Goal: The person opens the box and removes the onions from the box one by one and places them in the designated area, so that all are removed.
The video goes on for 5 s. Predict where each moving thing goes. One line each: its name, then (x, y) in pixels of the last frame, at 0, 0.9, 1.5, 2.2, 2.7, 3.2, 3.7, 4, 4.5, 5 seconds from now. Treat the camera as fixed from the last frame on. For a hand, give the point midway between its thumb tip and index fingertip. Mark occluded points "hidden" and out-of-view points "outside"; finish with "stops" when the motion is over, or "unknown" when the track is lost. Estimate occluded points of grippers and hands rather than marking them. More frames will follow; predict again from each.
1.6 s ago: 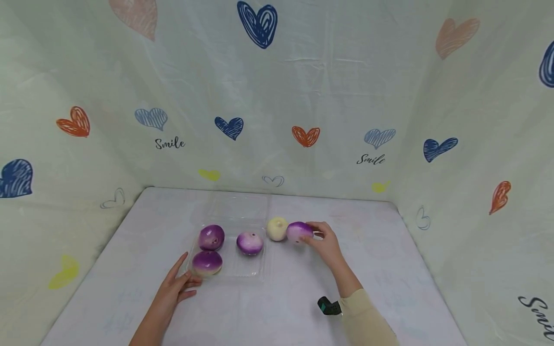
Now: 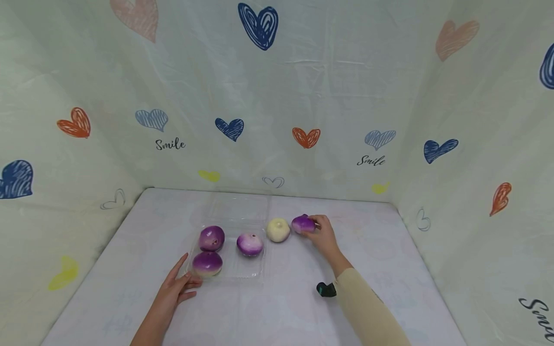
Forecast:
right hand: (303, 227) (302, 239) (303, 239) (287, 230) (257, 243) (230, 261) (212, 267) (204, 269) (197, 267) (196, 266)

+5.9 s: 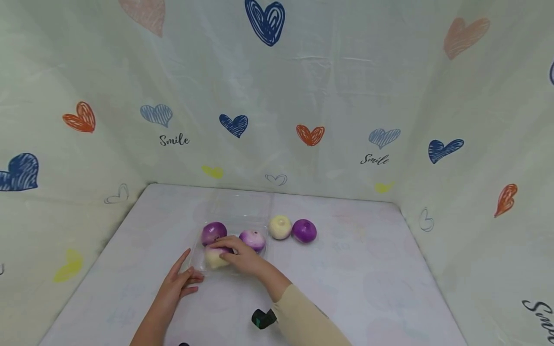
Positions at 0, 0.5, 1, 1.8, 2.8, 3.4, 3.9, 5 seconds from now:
purple and cream onion: (219, 257) (231, 249) (247, 244) (267, 242) (303, 238) (320, 240) (332, 240) (331, 237)
right hand: (211, 253) (227, 245) (242, 242) (260, 244) (299, 237) (322, 238) (334, 239) (335, 235)

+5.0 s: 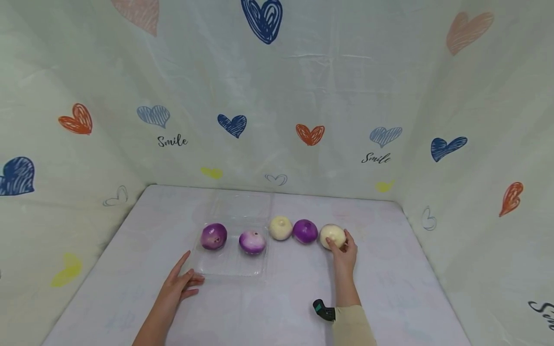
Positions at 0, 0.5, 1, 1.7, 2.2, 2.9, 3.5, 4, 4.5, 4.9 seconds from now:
right hand: (336, 235) (336, 238) (335, 238) (334, 238) (334, 238) (334, 237) (301, 233) (263, 243) (246, 247) (243, 250)

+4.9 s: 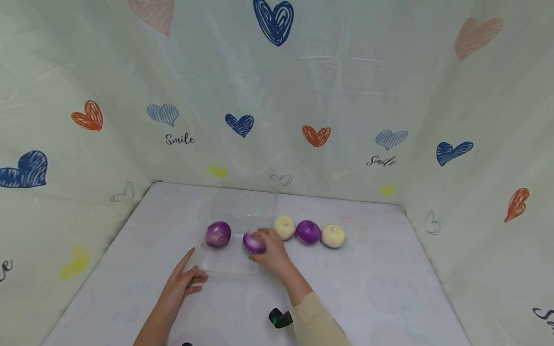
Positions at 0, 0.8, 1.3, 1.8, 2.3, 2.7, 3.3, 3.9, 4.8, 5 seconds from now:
purple and white onion: (255, 242) (254, 243) (254, 245) (253, 247) (254, 244) (263, 242) (288, 241) (319, 231) (350, 234) (353, 235)
right hand: (247, 248) (247, 246) (246, 244) (244, 248) (246, 247) (259, 240) (285, 236) (315, 229) (352, 234) (355, 234)

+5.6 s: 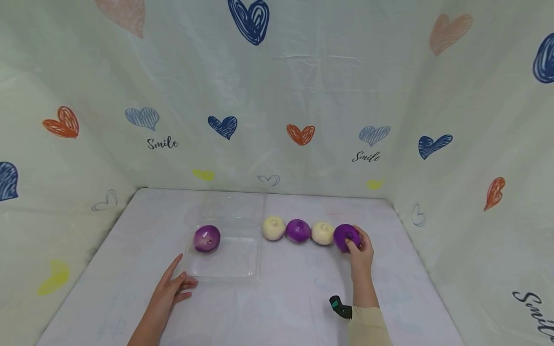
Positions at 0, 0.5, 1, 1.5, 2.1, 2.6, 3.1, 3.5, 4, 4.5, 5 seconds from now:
right hand: (349, 235) (352, 237) (357, 234) (355, 235) (354, 234) (354, 235) (354, 235) (355, 236) (356, 241) (346, 246) (314, 241)

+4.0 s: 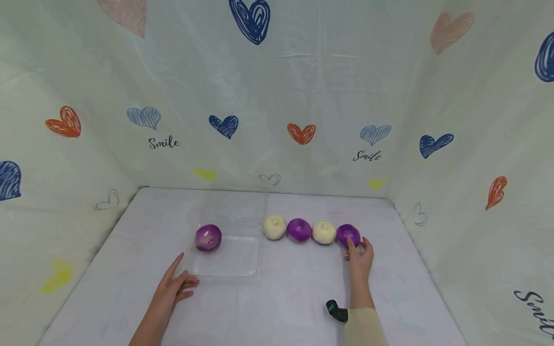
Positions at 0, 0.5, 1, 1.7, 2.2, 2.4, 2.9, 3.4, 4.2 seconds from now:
right hand: (357, 240) (347, 245) (315, 241) (269, 249) (245, 255) (239, 255) (221, 250) (208, 245) (194, 242)

